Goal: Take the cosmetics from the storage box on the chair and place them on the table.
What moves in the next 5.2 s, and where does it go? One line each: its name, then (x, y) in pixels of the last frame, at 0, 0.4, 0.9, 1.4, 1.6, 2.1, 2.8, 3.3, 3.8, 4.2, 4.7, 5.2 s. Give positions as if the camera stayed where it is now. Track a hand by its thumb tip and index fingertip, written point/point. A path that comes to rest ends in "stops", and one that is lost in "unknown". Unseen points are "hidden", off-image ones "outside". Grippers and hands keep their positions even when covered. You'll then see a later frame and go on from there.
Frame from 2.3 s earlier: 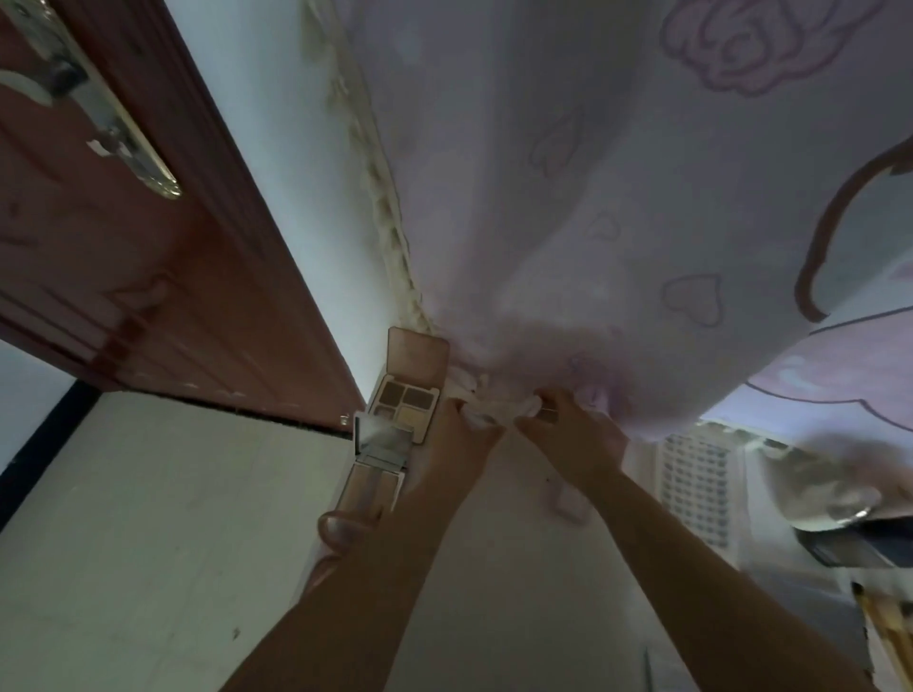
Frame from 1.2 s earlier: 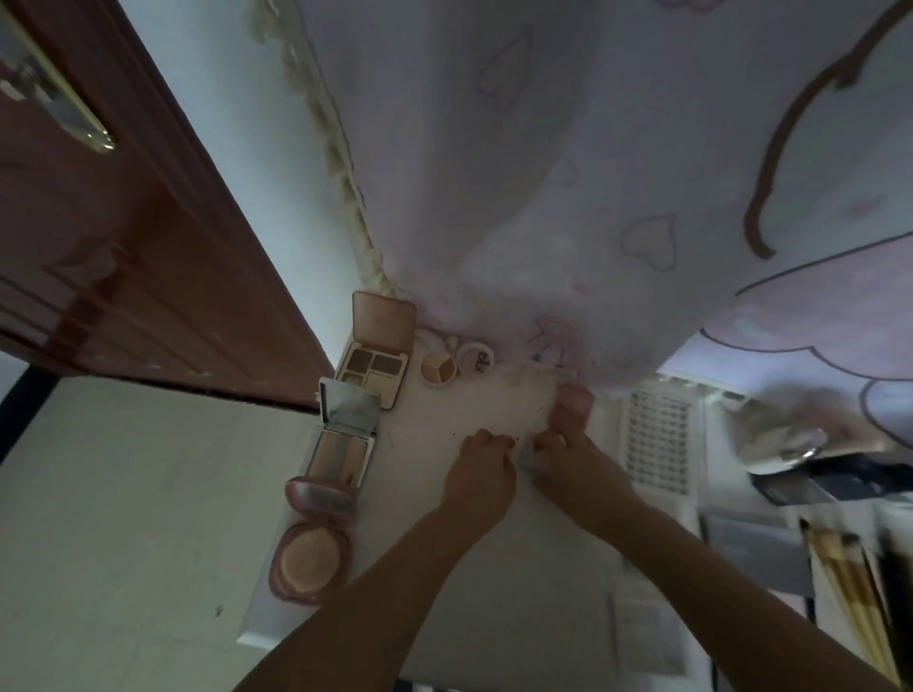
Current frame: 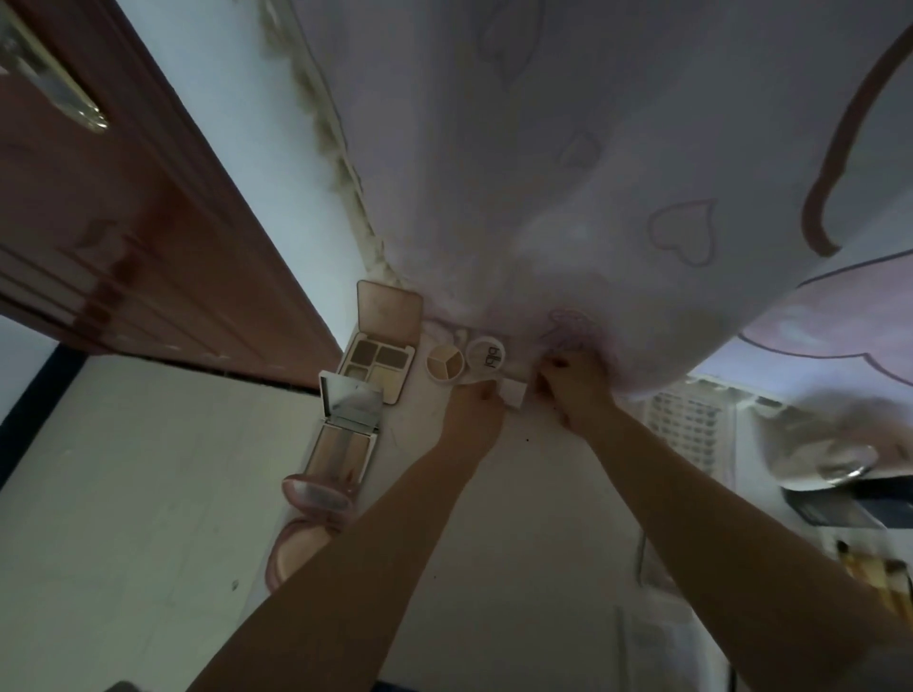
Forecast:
two-tone pink blush case: (581, 407) (577, 408) (536, 461) (453, 498) (434, 472) (408, 438) stops
white nine-pan palette: (660, 649) (660, 649) (660, 649) (660, 649) (660, 649) (660, 649) (648, 652) (628, 664) (559, 660) (444, 587) (376, 576) (377, 574)
left hand: (490, 392)/(505, 400) (494, 423)/(510, 414) (524, 436)/(552, 449) (435, 482)/(473, 508) (414, 471)/(442, 480) (404, 462)/(405, 449) (620, 652)/(639, 654) (618, 634)/(646, 662) (517, 621)/(590, 638) (416, 583)/(438, 586) (349, 619)/(347, 609) (589, 599)/(598, 591)
right hand: (539, 368)/(534, 387) (574, 402)/(583, 406) (515, 475)/(520, 437) (484, 432)/(476, 444) (460, 407)/(456, 416) (431, 380)/(434, 377) outside/(640, 625) outside/(621, 628) (607, 522)/(590, 547) (489, 490)/(490, 492) (419, 491)/(424, 455) (686, 553)/(681, 543)

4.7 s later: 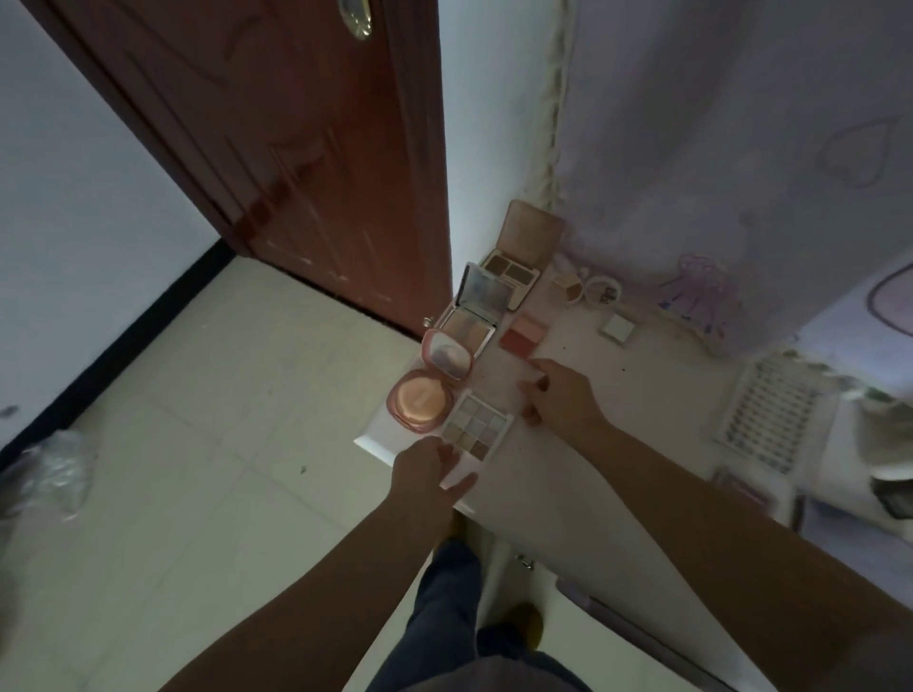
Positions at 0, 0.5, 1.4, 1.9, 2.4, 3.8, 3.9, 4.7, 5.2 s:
small red-brown four-pan palette: (745, 492) (734, 503) (664, 435) (610, 421) (576, 418) (560, 359) stops
black nine-pan brown eyeshadow palette: (811, 645) (811, 645) (811, 645) (811, 645) (811, 645) (811, 645) (813, 637) (672, 501) (631, 428)
left hand: (448, 451)/(449, 442) (654, 499)/(664, 497) (660, 411)/(687, 439) (604, 398)/(630, 424) (557, 408)/(584, 423) (745, 571)/(758, 578) (770, 594)/(785, 603) (641, 441)/(696, 501) (603, 393)/(657, 446)
right hand: (521, 381)/(528, 359) (757, 493)/(753, 488) (654, 455)/(670, 439) (616, 428)/(624, 412) (620, 372)/(614, 380) (805, 579)/(796, 561) (794, 647)/(795, 593) (693, 469)/(682, 449) (681, 392)/(668, 401)

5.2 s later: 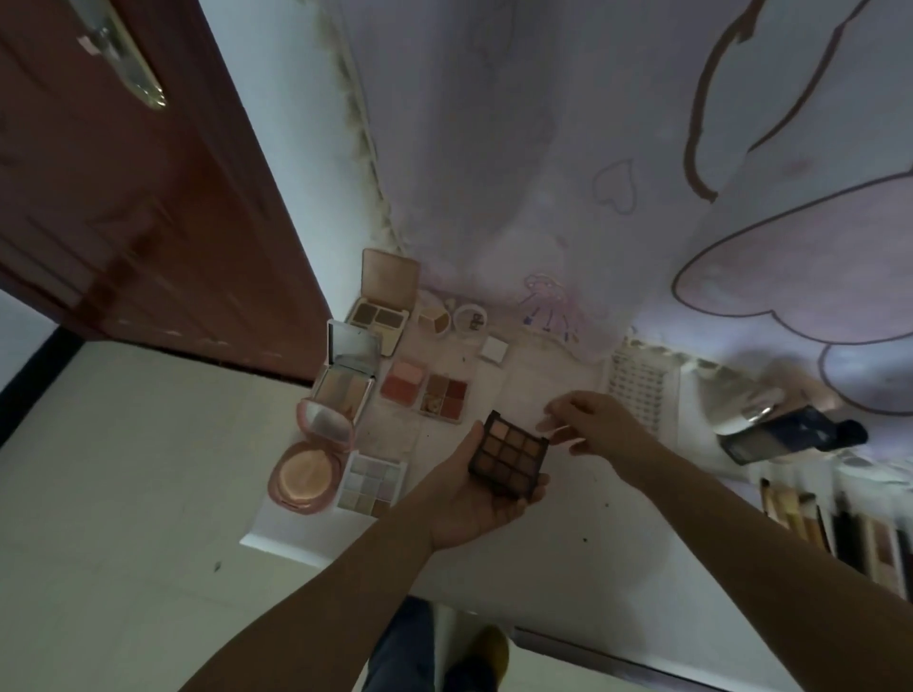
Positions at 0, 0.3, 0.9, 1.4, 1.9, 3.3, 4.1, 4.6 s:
black nine-pan brown eyeshadow palette: (509, 455) (507, 430) (493, 400) stops
clear false-eyelash box: (641, 391) (641, 391) (641, 391) (638, 398) (643, 434) (574, 388) stops
silver rectangular powder compact: (725, 503) (725, 503) (725, 503) (725, 503) (725, 503) (725, 503) (678, 493) (625, 474)
left hand: (483, 423)/(540, 462) (478, 425)/(506, 437) (479, 406)/(488, 415) (617, 402)/(597, 380) (684, 420)/(635, 399) (538, 351)/(528, 339) (654, 473)/(671, 490) (595, 448)/(636, 454)
right hand: (552, 403)/(543, 414) (545, 376)/(539, 384) (524, 368)/(522, 369) (677, 399)/(687, 386) (663, 401)/(620, 412) (626, 392)/(610, 403) (679, 518)/(680, 483) (633, 481)/(632, 472)

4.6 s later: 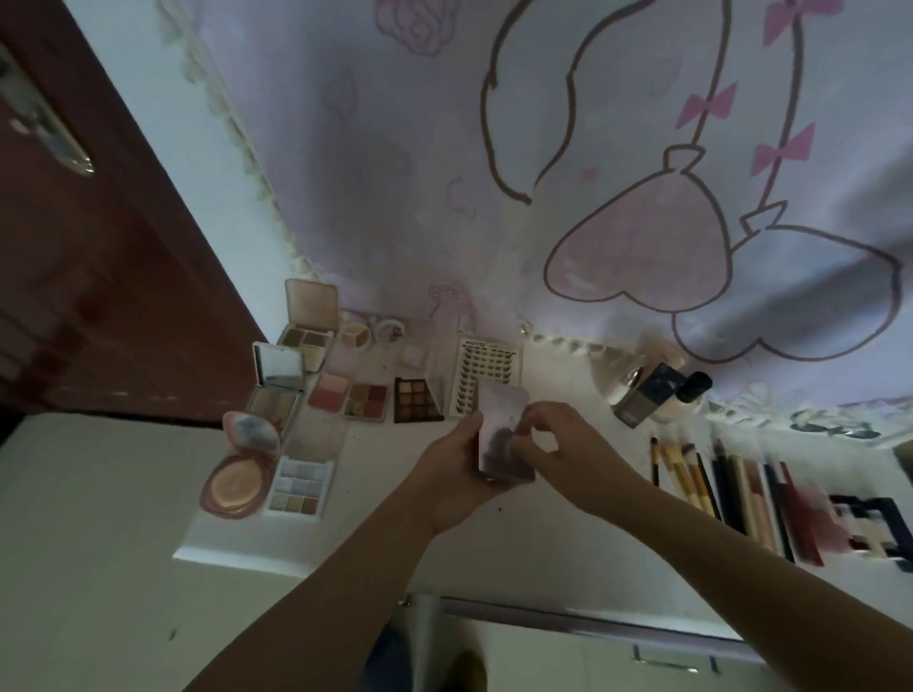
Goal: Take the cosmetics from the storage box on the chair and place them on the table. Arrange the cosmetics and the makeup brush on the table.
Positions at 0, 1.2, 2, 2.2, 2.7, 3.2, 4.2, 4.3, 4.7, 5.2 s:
silver rectangular powder compact: (504, 429) (422, 467) (379, 466) stops
white oval cosmetic bottle: (618, 377) (618, 377) (618, 377) (618, 377) (610, 379) (596, 372) (508, 477) (501, 489) (493, 497) (433, 473)
white bottle cap with metallic rim: (632, 371) (632, 371) (632, 371) (632, 371) hidden hidden (537, 438) (530, 445) (526, 472) (516, 452)
left hand: (481, 414)/(520, 417) (383, 455)/(401, 450) (356, 499)/(347, 494) (379, 500)/(380, 494) (595, 394)/(595, 378) (612, 380)/(600, 378) (520, 454)/(523, 454) (506, 460)/(521, 465) (503, 491)/(505, 471) (449, 470)/(437, 459)
right hand: (512, 435)/(513, 430) (451, 421)/(439, 431) (414, 430)/(415, 424) (434, 436)/(438, 427) (628, 367)/(613, 342) (597, 358)/(598, 350) (537, 431)/(511, 418) (543, 445)/(512, 431) (515, 467)/(516, 468) (511, 446)/(511, 444)

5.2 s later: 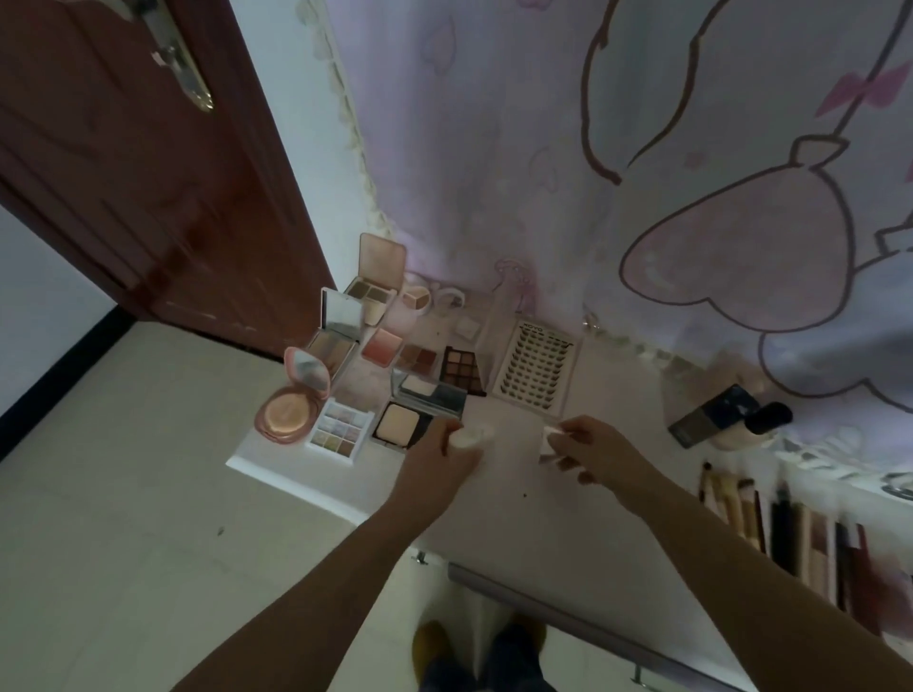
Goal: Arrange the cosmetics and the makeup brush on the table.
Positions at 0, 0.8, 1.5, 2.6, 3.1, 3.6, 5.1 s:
white bottle cap with metallic rim: (552, 442) (523, 435) (501, 429) stops
square dark glass foundation bottle: (696, 425) (696, 425) (680, 421) (603, 336) (607, 325) stops
square black bottle cap: (732, 405) (732, 405) (723, 395) (657, 371) (625, 351) stops
peach cosmetic tube: (695, 388) (695, 388) (695, 388) (695, 388) (695, 388) (745, 372) (596, 418)
small peach tube cap: (730, 370) hidden hidden hidden hidden hidden (720, 386)
left hand: (481, 444)/(471, 431) (581, 412)/(564, 385) (695, 438)/(681, 419) (614, 353)/(617, 342) (618, 334)/(611, 315) (672, 398)/(676, 398) (606, 385)/(614, 389)
right hand: (548, 435)/(549, 434) (607, 400)/(599, 399) (705, 388)/(719, 406) (650, 371)/(658, 368) (621, 360)/(627, 349) (748, 345)/(762, 356) (714, 369)/(704, 374)

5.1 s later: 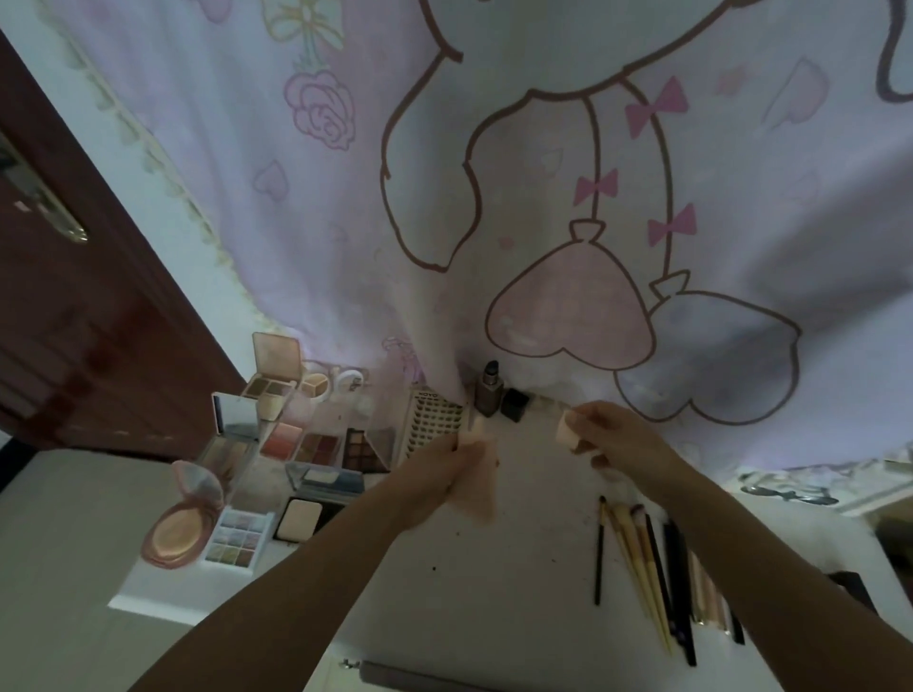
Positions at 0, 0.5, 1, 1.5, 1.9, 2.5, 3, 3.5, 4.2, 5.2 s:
peach cosmetic tube: (475, 478) (496, 455) (507, 448) (508, 438) (508, 438) hidden hidden hidden hidden hidden
small peach tube cap: (569, 429) (545, 442) (530, 427) (533, 421) (533, 421) hidden hidden hidden hidden hidden
round beige foundation bottle: (611, 463) (611, 463) (611, 463) (611, 463) (609, 464) (532, 441) (510, 461) (497, 472) (505, 456) (489, 436)
round black cap with applicator wand: (634, 446) (634, 446) (634, 446) (631, 447) (625, 447) (563, 422) (553, 443) (545, 455) (552, 441) (627, 377)
left hand: (482, 444)/(491, 446) (483, 429)/(488, 440) (491, 420)/(484, 430) (583, 467)/(578, 442) (620, 469)/(606, 460) (560, 469)/(555, 469) (542, 497)/(530, 479) (526, 512)/(513, 489) (531, 497)/(521, 466) (517, 461)/(503, 441)
right hand: (566, 413)/(563, 418) (536, 434)/(546, 435) (534, 426)/(539, 430) (629, 404)/(633, 413) (614, 430)/(637, 444) (548, 384)/(582, 420) (543, 439)/(549, 456) (536, 433)/(553, 459) (539, 432)/(545, 444) (622, 363)/(615, 382)

